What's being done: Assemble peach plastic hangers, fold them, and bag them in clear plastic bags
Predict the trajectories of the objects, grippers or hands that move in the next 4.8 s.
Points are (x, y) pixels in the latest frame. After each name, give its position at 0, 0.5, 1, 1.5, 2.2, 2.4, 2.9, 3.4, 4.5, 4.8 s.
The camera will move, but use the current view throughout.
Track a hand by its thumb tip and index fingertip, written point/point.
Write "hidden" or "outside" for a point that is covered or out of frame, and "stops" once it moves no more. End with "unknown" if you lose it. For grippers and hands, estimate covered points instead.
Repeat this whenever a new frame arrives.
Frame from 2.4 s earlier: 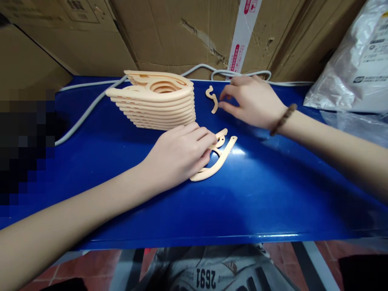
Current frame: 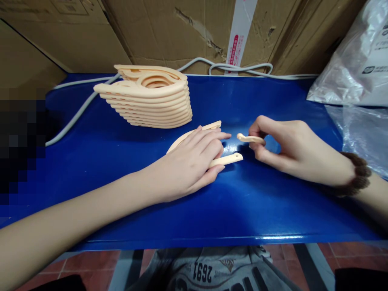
small peach plastic hook: (252, 139) (253, 138) (251, 148) (252, 149) (248, 150) (248, 150) (247, 153) (246, 156) (247, 160) (248, 160)
left hand: (221, 164)/(218, 164) (221, 162)/(216, 163) (221, 161)/(216, 161) (223, 159)/(218, 161) (222, 160)/(224, 158) (222, 160)/(224, 160) (222, 161)/(222, 162) (222, 163)/(219, 165) stops
right hand: (252, 146)/(257, 147) (249, 143)/(242, 138) (245, 155)/(250, 162) (239, 157)/(248, 162) (242, 157)/(249, 156) (242, 158)/(251, 156) (241, 158)/(249, 151) (240, 159)/(258, 157) (239, 164)/(254, 160) (237, 168)/(253, 160)

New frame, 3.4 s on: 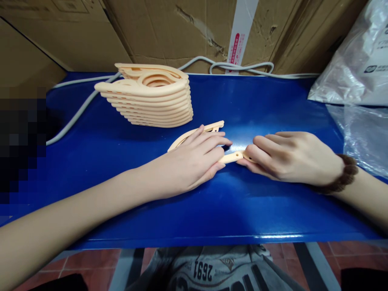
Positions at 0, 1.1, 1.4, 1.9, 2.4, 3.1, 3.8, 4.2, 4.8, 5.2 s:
peach plastic folding hanger: (207, 145) (207, 147) (207, 147) (209, 149) (211, 164) (210, 164) (211, 162) (210, 162) (210, 159) (210, 158)
small peach plastic hook: (247, 155) (248, 159) (249, 159) (251, 165) (259, 197) (245, 171) (234, 164) (228, 164) (220, 171) (231, 179)
left hand: (223, 162)/(220, 164) (222, 164)/(217, 166) (221, 164)/(217, 166) (222, 166)/(215, 171) (209, 155)/(223, 149) (208, 145)/(224, 138) (208, 146)/(224, 135) (209, 145)/(224, 134) (210, 145)/(223, 138) (211, 145)/(222, 138)
right hand: (240, 158)/(259, 156) (240, 164)/(255, 159) (238, 168)/(254, 160) (237, 173)/(258, 164) (251, 245)/(263, 197) (234, 225)/(246, 193) (231, 200)/(233, 179) (233, 197)/(233, 183) (234, 192)/(223, 187) (238, 190)/(222, 193)

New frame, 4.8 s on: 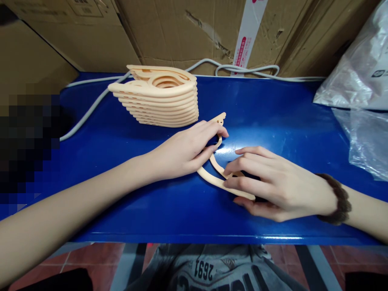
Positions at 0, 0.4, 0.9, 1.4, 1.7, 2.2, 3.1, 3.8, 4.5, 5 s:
peach plastic folding hanger: (215, 159) (214, 159) (221, 153) (228, 155) (237, 159) (234, 145) (230, 75) (155, 72) (157, 73) (158, 76)
small peach plastic hook: (224, 171) (235, 180) (223, 160) (236, 158) (247, 163) (246, 133) (253, 50) hidden hidden hidden
left hand: (215, 146)/(228, 139) (216, 146)/(227, 139) (212, 140)/(230, 141) (215, 147)/(229, 140) (217, 162)/(234, 139) (229, 162)/(236, 129) (212, 110)/(208, 34) (140, 84)/(149, 56) (146, 89)/(151, 59) (142, 88)/(147, 54)
right hand: (238, 193)/(227, 187) (242, 191)/(226, 193) (250, 156)/(230, 156) (248, 145)/(237, 136) (243, 153)/(237, 139) (249, 135)/(248, 140) (266, 121)/(251, 131) (241, 151)/(237, 135) stops

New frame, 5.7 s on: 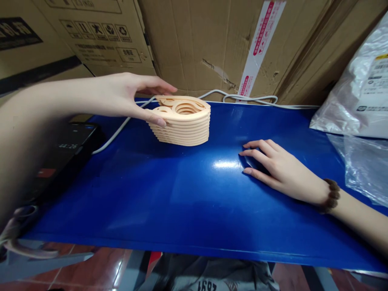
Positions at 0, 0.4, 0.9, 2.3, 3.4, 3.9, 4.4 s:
clear plastic bag: (365, 166) (365, 166) (365, 166) (365, 166) hidden hidden (378, 174)
left hand: (169, 122)/(173, 91) (168, 122)/(173, 90) (166, 124)/(173, 88) (239, 171)/(241, 151) (238, 171)/(241, 151) unknown
right hand: (245, 170)/(240, 156) (245, 170)/(240, 156) (246, 170)/(240, 156) (269, 163)/(264, 146) unknown

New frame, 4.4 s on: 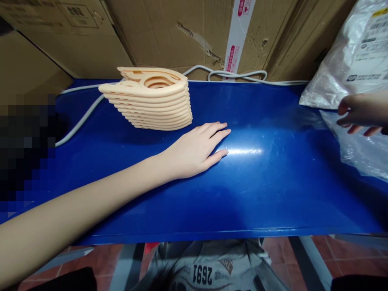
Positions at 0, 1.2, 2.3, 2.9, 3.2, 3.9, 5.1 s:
clear plastic bag: (363, 145) (344, 134) (273, 146) (265, 151) (261, 152) (250, 146) (248, 145)
right hand: (335, 120)/(337, 119) (288, 120)/(299, 107) (241, 181)/(227, 142) (283, 118)/(282, 118) (265, 133)/(283, 139) (245, 165)/(230, 121) (273, 155)/(256, 117)

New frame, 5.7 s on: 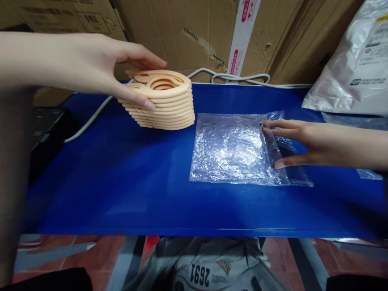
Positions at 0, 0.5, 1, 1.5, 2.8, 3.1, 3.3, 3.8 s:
peach plastic folding hanger: (187, 97) (222, 111) (233, 144) (232, 144) (316, 125) (307, 135) (275, 137) (256, 137)
small peach plastic hook: hidden (237, 103) (249, 136) (248, 136) hidden hidden hidden hidden
right hand: (272, 161)/(257, 129) (273, 114)/(273, 112) (256, 138)/(249, 129) (255, 137)/(247, 124) (310, 132)/(312, 100) (304, 141)/(300, 115) (276, 148)/(269, 118) (268, 147)/(260, 117)

